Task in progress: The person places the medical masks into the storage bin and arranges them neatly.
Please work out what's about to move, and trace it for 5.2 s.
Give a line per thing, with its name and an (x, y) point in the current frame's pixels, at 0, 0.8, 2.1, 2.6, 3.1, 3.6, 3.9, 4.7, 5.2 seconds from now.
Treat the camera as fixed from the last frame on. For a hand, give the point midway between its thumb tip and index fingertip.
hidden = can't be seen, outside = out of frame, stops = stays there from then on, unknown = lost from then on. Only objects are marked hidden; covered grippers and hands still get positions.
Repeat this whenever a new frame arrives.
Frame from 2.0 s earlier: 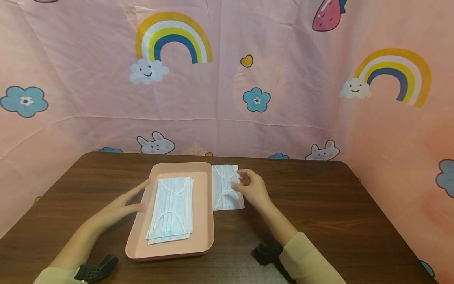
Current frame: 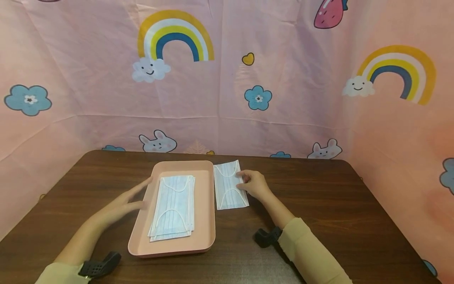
light blue medical mask: (230, 185) (235, 186) (243, 178) (237, 175) (226, 173) (204, 176) (195, 179) (174, 191) (167, 197)
right hand: (230, 180) (235, 179) (243, 172) (237, 167) (223, 167) (204, 168) (194, 170) (173, 181) (166, 188)

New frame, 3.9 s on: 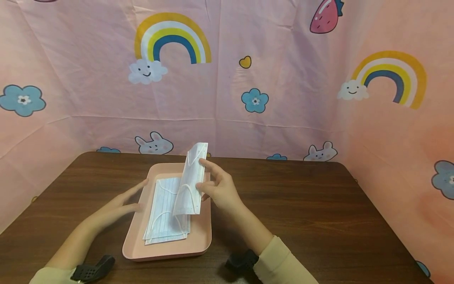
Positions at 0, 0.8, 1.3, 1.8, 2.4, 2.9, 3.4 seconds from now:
light blue medical mask: (192, 181) (170, 193) (164, 199) (166, 204) (166, 207) stops
right hand: (191, 172) (170, 183) (162, 190) (165, 194) (170, 200) (171, 205) (171, 206)

